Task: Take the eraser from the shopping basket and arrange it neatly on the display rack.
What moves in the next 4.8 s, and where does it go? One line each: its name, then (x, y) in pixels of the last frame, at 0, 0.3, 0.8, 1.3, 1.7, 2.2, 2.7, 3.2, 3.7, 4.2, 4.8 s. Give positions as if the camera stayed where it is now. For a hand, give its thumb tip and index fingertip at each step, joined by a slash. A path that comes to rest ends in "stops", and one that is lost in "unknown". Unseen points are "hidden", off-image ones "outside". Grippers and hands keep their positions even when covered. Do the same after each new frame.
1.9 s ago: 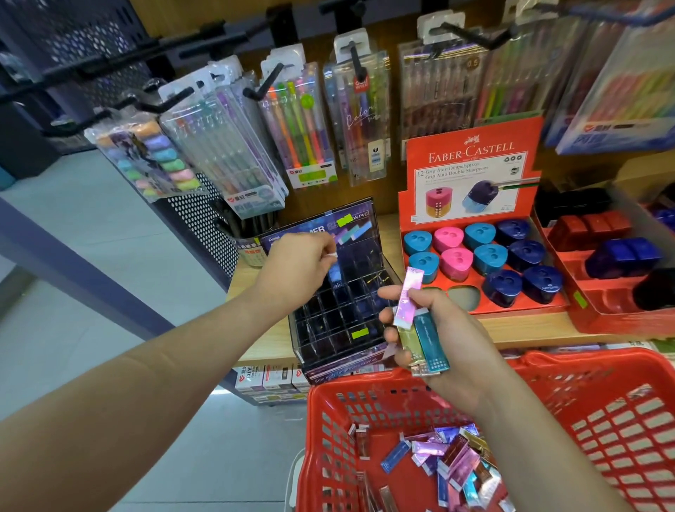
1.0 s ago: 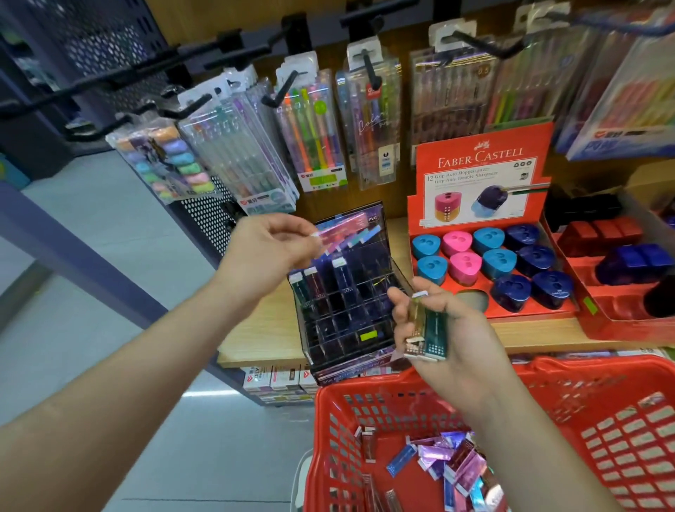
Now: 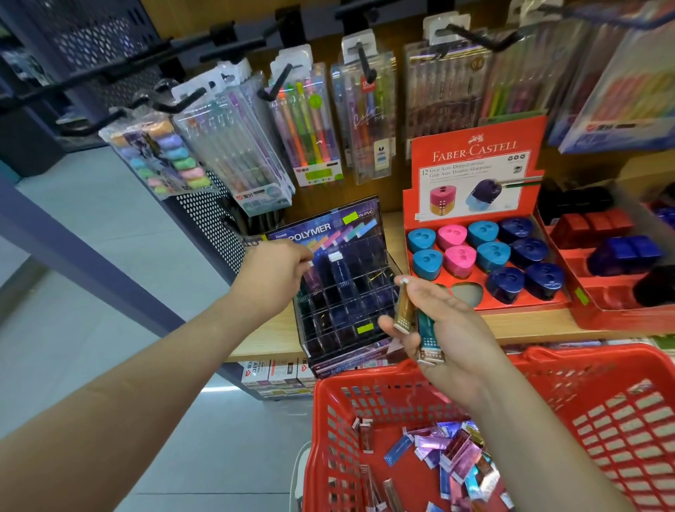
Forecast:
gold eraser: (405, 306) (396, 303) (371, 280) (318, 263) (325, 274) stops
teal eraser: (427, 333) (424, 322) (416, 330) (411, 297) (414, 291) (390, 289) (369, 287) (298, 261) (287, 273) (299, 291) (299, 288)
copper eraser: hidden hidden hidden (428, 314) (434, 305) (430, 301) (428, 300) (412, 310) (405, 294) (387, 298) (340, 269)
copper eraser: hidden hidden hidden (430, 342) (436, 347) (432, 347) (420, 349) (414, 347) (431, 355) (425, 365) (422, 348)
left hand: (305, 259)/(309, 256) (307, 268)/(307, 272) (354, 266)/(357, 261) (311, 245)/(312, 246) (326, 252)/(324, 250) (367, 256)/(373, 274) (350, 283)/(352, 273) (284, 264)/(289, 251) (276, 254)/(278, 252) (299, 274)/(294, 267) (328, 260)/(329, 256)
right hand: (404, 289)/(390, 281) (388, 297)/(389, 289) (381, 287)/(382, 274) (405, 297)/(396, 273) (408, 283)/(402, 285) (401, 289)/(389, 285) (388, 283)/(391, 277) (397, 304)/(387, 269) (398, 294)/(388, 301) (384, 302)/(375, 303) (385, 309)/(383, 290)

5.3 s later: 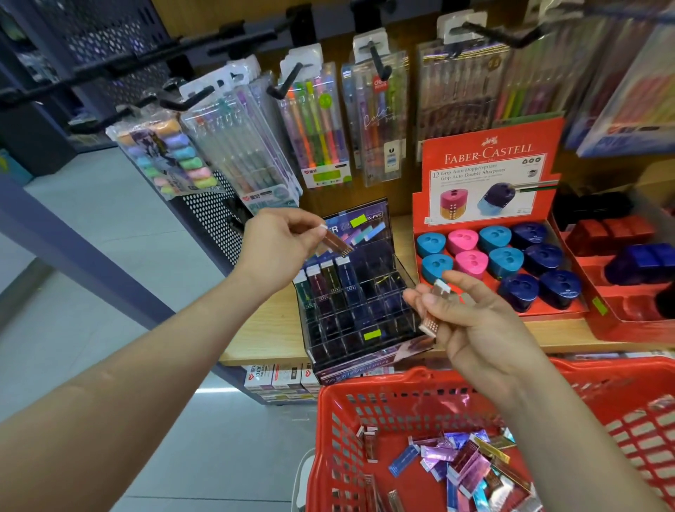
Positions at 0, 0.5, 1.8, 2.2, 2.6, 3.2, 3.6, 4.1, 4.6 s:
copper eraser: (334, 242) (365, 253) hidden (386, 277) (386, 277) hidden hidden hidden hidden
copper eraser: (435, 308) (444, 304) (409, 322) (368, 252) (372, 257) (375, 261) stops
left hand: (321, 227)/(325, 228) (363, 233)/(362, 232) (421, 285)/(430, 282) (362, 226)/(361, 222) (367, 230)/(367, 224) (369, 234)/(372, 228) (377, 239)/(371, 237) (441, 454)/(450, 460) outside
right hand: (421, 300)/(431, 266) (434, 290)/(423, 290) (400, 303)/(405, 295) (429, 305)/(425, 285) (425, 316)/(418, 292) (427, 320)/(419, 292) (425, 322)/(416, 294) (510, 405)/(500, 405) outside/(504, 447)

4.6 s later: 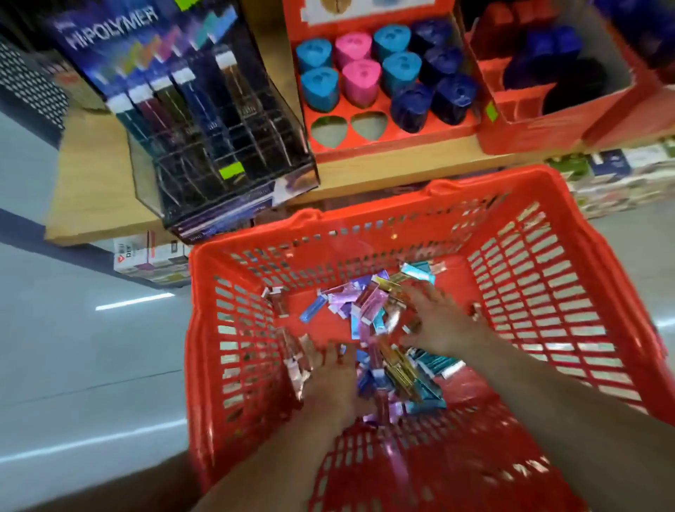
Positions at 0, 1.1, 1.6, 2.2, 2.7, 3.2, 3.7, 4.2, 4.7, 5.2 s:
pink eraser: hidden hidden (373, 362) (331, 338) (317, 331) (166, 163) (110, 78) (152, 113) (144, 107) (134, 99)
blue eraser: hidden (366, 339) (398, 333) (383, 317) (339, 269) (228, 188) (260, 153) (263, 166) (223, 84) (127, 52)
copper eraser: hidden hidden hidden hidden hidden hidden (305, 159) (313, 203) (308, 164) (301, 118)
gold eraser: hidden hidden hidden (380, 389) (398, 368) (270, 261) (290, 197) (306, 193) (287, 150) (296, 145)
gold eraser: hidden hidden hidden hidden hidden hidden (309, 182) (315, 228) (316, 188) (317, 141)
left hand: (374, 404)/(353, 341) (349, 343)/(347, 332) (381, 328)/(389, 314) (353, 307)/(379, 306) (327, 254)/(335, 240) (180, 85)/(184, 94) (82, 38)/(89, 44) (142, 84)/(141, 89) (186, 63)/(202, 84) (91, 25)/(94, 26)
right hand: (397, 340)/(399, 281) (396, 357)/(386, 342) (377, 324)/(358, 306) (367, 271)/(314, 347) (318, 278)/(295, 291) (187, 201)/(176, 204) (256, 131)/(230, 133) (272, 149)/(231, 146) (233, 83)/(209, 66) (258, 40)/(252, 63)

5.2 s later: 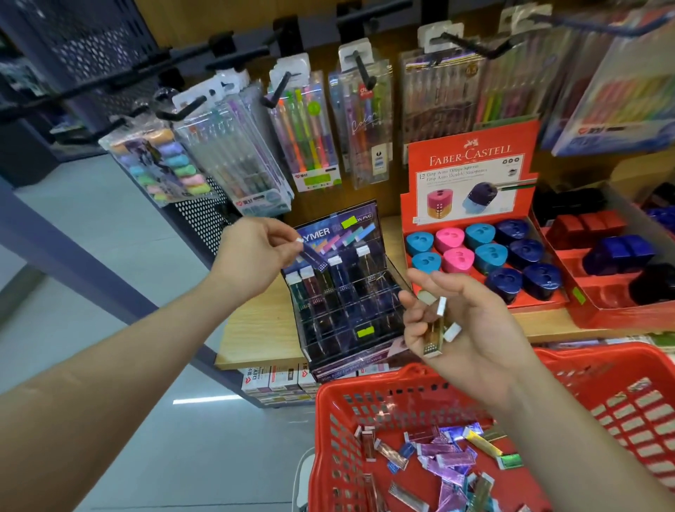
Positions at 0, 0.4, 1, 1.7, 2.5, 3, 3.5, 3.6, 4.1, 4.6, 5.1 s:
blue eraser: (312, 254) (338, 270) (341, 273) stops
copper eraser: (432, 309) (443, 309) (415, 277) (315, 256) (362, 259) (371, 267) stops
gold eraser: (433, 334) (442, 332) (456, 329) (430, 290) (418, 294) (418, 290) (382, 256) (343, 241) (323, 272) (325, 281) hidden
gold eraser: (450, 333) (465, 329) (467, 332) (468, 335) (464, 355) (470, 352) (456, 334) (454, 334) (436, 292) (424, 286) (428, 274)
left hand: (299, 243)/(299, 243) (333, 252)/(331, 250) (388, 244)/(388, 260) (307, 237)/(304, 239) (354, 238)/(353, 236) (369, 246)/(359, 246) (366, 242)/(368, 241) (333, 226)/(333, 226) (318, 249)/(313, 252) (322, 261)/(311, 264) (410, 302)/(412, 294)
right hand: (422, 281)/(397, 271) (429, 295)/(400, 287) (423, 286)/(414, 279) (431, 298)/(419, 282) (416, 308)/(416, 300) (423, 299)/(421, 299) (424, 306)/(422, 277) (440, 322)/(430, 273) (436, 292)/(430, 293) (424, 302)/(420, 288) (415, 289)/(415, 291)

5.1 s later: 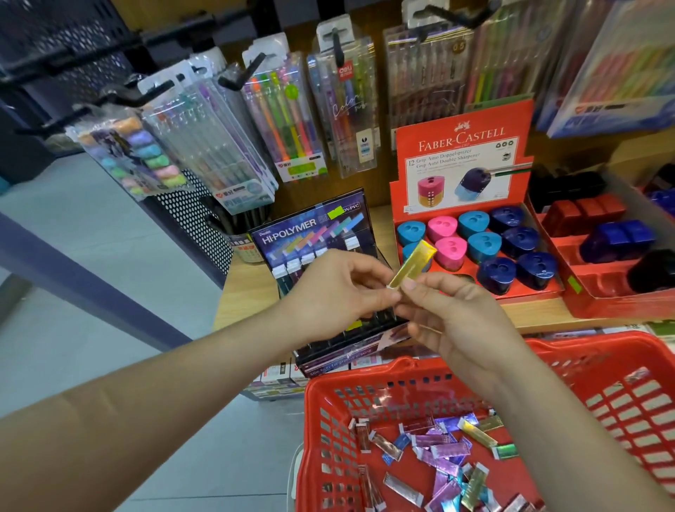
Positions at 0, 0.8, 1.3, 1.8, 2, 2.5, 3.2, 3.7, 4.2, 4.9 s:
gold eraser: (412, 266) (300, 261) (317, 249) (311, 272) (313, 278) (312, 272) stops
pink eraser: hidden hidden hidden hidden hidden hidden hidden hidden (454, 491) (464, 409)
bunch of pink and gold erasers: hidden hidden hidden hidden hidden hidden hidden hidden outside (490, 493)
left hand: (396, 295)/(398, 287) (281, 246)/(287, 242) (307, 232)/(309, 228) (307, 253)/(305, 250) (311, 259)/(303, 260) (416, 339)/(413, 335) outside outside (472, 505)/(474, 507) (490, 445)/(474, 397)
right hand: (400, 282)/(400, 284) (403, 301)/(399, 280) (402, 311)/(396, 294) (402, 303)/(396, 296) (406, 306)/(393, 288) (515, 393)/(509, 387) outside/(507, 511) outside outside/(478, 497) (471, 407)/(434, 404)

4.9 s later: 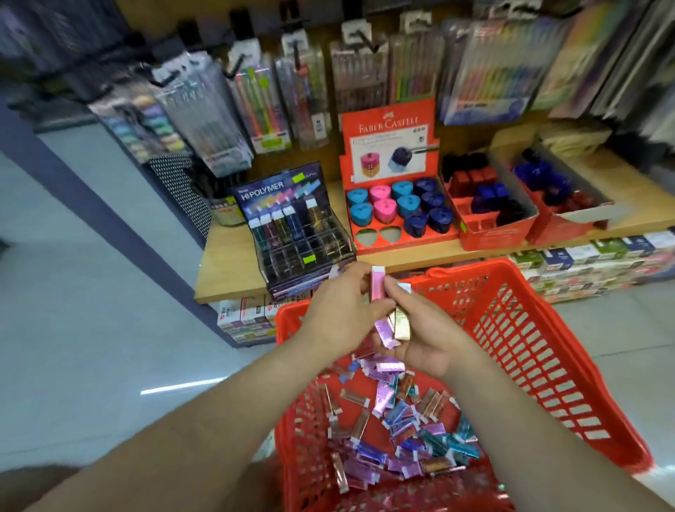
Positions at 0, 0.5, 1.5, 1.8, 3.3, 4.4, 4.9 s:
pink eraser: (378, 284) (312, 222) (267, 228) (268, 226) hidden (269, 226) hidden
gold eraser: hidden (315, 254) (320, 242) (314, 242) (281, 228) hidden hidden
gold eraser: (402, 320) (348, 266) (349, 253) (350, 250) (359, 240) (272, 211) (280, 225)
bunch of pink and gold erasers: (391, 327) (338, 267) (343, 252) (345, 252) (353, 239) (354, 246) (351, 246)
left hand: (391, 300)/(385, 278) (324, 236)/(318, 213) (266, 219)/(263, 211) (274, 215)/(272, 206) (285, 216)/(280, 208) (264, 206)/(267, 199) (278, 216)/(279, 209)
right hand: (380, 279)/(361, 286) (321, 240)/(319, 235) (324, 236)/(325, 227) (320, 238)/(322, 229) (334, 238)/(335, 232) (335, 243)/(338, 238) (333, 244)/(339, 239)

